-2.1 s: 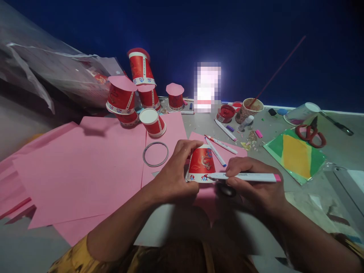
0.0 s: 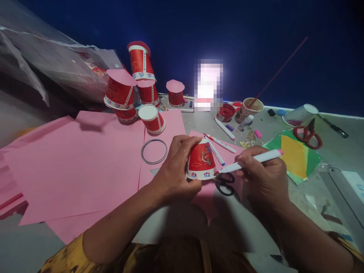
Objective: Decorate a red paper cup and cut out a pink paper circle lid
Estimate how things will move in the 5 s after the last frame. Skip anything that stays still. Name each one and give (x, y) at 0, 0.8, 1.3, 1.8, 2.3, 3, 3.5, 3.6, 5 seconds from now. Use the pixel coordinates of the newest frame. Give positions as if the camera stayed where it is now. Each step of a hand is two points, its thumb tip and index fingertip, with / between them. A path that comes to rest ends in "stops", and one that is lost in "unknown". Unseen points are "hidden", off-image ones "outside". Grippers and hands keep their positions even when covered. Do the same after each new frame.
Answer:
red paper cup with decorated white rim: (201, 160) (200, 158) (200, 159) (201, 160) (202, 160) (206, 158) (207, 157) stops
white marker with pink end: (250, 161) (243, 163) (241, 165) (244, 165) (244, 166) (253, 158) (257, 159) (256, 161) (256, 162)
right hand: (238, 153)/(240, 162) (228, 163)/(231, 166) (226, 165)/(229, 168) (231, 163)/(235, 166) (230, 165)/(234, 168) (246, 153)/(246, 158) (248, 153)/(248, 159) (245, 157)/(245, 162) (242, 158)/(243, 163)

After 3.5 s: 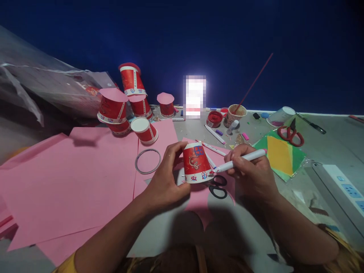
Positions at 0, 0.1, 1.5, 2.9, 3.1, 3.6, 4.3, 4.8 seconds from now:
white marker with pink end: (239, 161) (239, 163) (238, 164) (241, 163) (241, 164) (243, 163) (245, 161) (222, 154)
left hand: (189, 182)/(190, 145) (189, 182)/(190, 143) (190, 184)/(192, 147) (190, 185)/(193, 149) (190, 185)/(193, 149) (190, 185)/(193, 149) (201, 178)/(188, 142) (200, 188)/(196, 145)
right hand: (230, 156)/(233, 162) (228, 160)/(230, 164) (226, 161)/(228, 165) (227, 161)/(233, 166) (226, 161)/(231, 166) (229, 159)/(235, 165) (225, 158)/(225, 149) (207, 191)/(208, 143)

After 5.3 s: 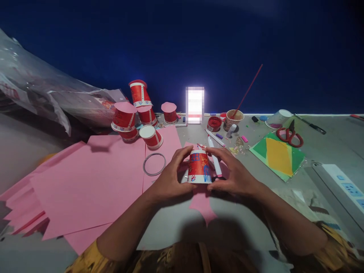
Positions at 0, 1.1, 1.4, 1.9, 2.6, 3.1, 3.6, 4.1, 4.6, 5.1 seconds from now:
red paper cup with decorated white rim: (199, 167) (184, 151) (183, 150) (186, 153) (190, 160) (192, 162) (193, 162) (190, 162) (187, 157) (187, 157)
white marker with pink end: (214, 158) (239, 155) (241, 154) (245, 158) (227, 181) (228, 184) (229, 186) (231, 172) (250, 110) (251, 95)
left hand: (196, 187)/(196, 149) (170, 149)/(192, 155) (169, 149)/(191, 155) (189, 167)/(177, 142) (192, 174)/(186, 147) (191, 176)/(188, 148) (195, 178)/(190, 149) (191, 174)/(186, 147) (194, 165)/(180, 145) (191, 160)/(178, 145)
right hand: (205, 190)/(203, 149) (231, 154)/(225, 149) (231, 154)/(227, 150) (230, 156)/(230, 156) (208, 177)/(210, 186) (206, 181)/(212, 190) (207, 181)/(214, 191) (216, 167)/(213, 171) (241, 109)/(242, 114) (247, 90)/(247, 98)

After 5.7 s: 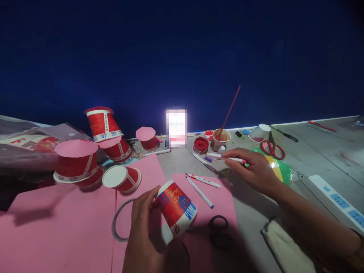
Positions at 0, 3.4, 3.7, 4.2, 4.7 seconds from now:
white marker with pink end: (226, 158) (216, 165) stops
long red paintbrush: (229, 111) (285, 131) (258, 176) (266, 205) (263, 228)
left hand: (178, 217)/(159, 190) (177, 216)/(159, 187) (171, 233)/(159, 184) (169, 233)/(163, 183) (174, 240)/(170, 189)
right hand: (227, 158)/(222, 158) (272, 124)/(273, 137) (261, 165)/(248, 171) (252, 198)/(246, 197) (241, 219)/(240, 219)

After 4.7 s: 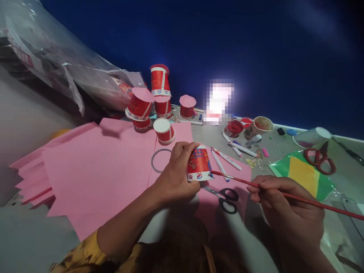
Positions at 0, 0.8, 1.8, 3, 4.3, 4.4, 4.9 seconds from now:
red paper cup with decorated white rim: (199, 163) (201, 165) (202, 166) (203, 165) (197, 155) stops
long red paintbrush: (287, 196) (289, 197) (297, 194) hidden (278, 92) stops
white marker with blue end: (220, 165) (220, 165) (220, 165) (220, 165) (220, 165) (220, 165) (232, 162)
left hand: (196, 181)/(203, 146) (199, 184)/(204, 149) (197, 185)/(204, 150) (197, 177)/(202, 148) (202, 166)/(190, 137) (202, 168)/(191, 138) (199, 172)/(193, 139)

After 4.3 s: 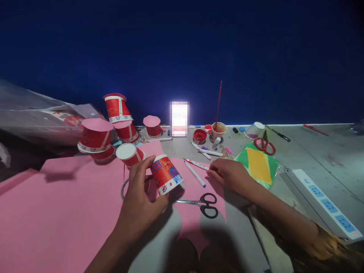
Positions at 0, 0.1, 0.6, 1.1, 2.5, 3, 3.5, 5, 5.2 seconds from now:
red paper cup with decorated white rim: (166, 174) (166, 174) (166, 175) (174, 184) (180, 190) (180, 190) (182, 192) stops
white marker with blue end: (195, 174) (195, 174) (201, 170) (228, 199) (225, 220) (224, 218) (225, 219) (225, 216) (228, 216)
left hand: (172, 184)/(156, 158) (172, 185)/(157, 158) (172, 190)/(159, 159) (182, 199)/(174, 166) (182, 206)/(181, 171) (181, 206)/(181, 171) (177, 212)/(184, 174) stops
right hand: (208, 171)/(212, 174) (200, 178)/(207, 178) (206, 180)/(194, 175) (223, 203)/(217, 197) (210, 219)/(206, 222) (211, 217)/(207, 219) (211, 217)/(206, 222) (211, 214)/(206, 217) (213, 213)/(209, 218)

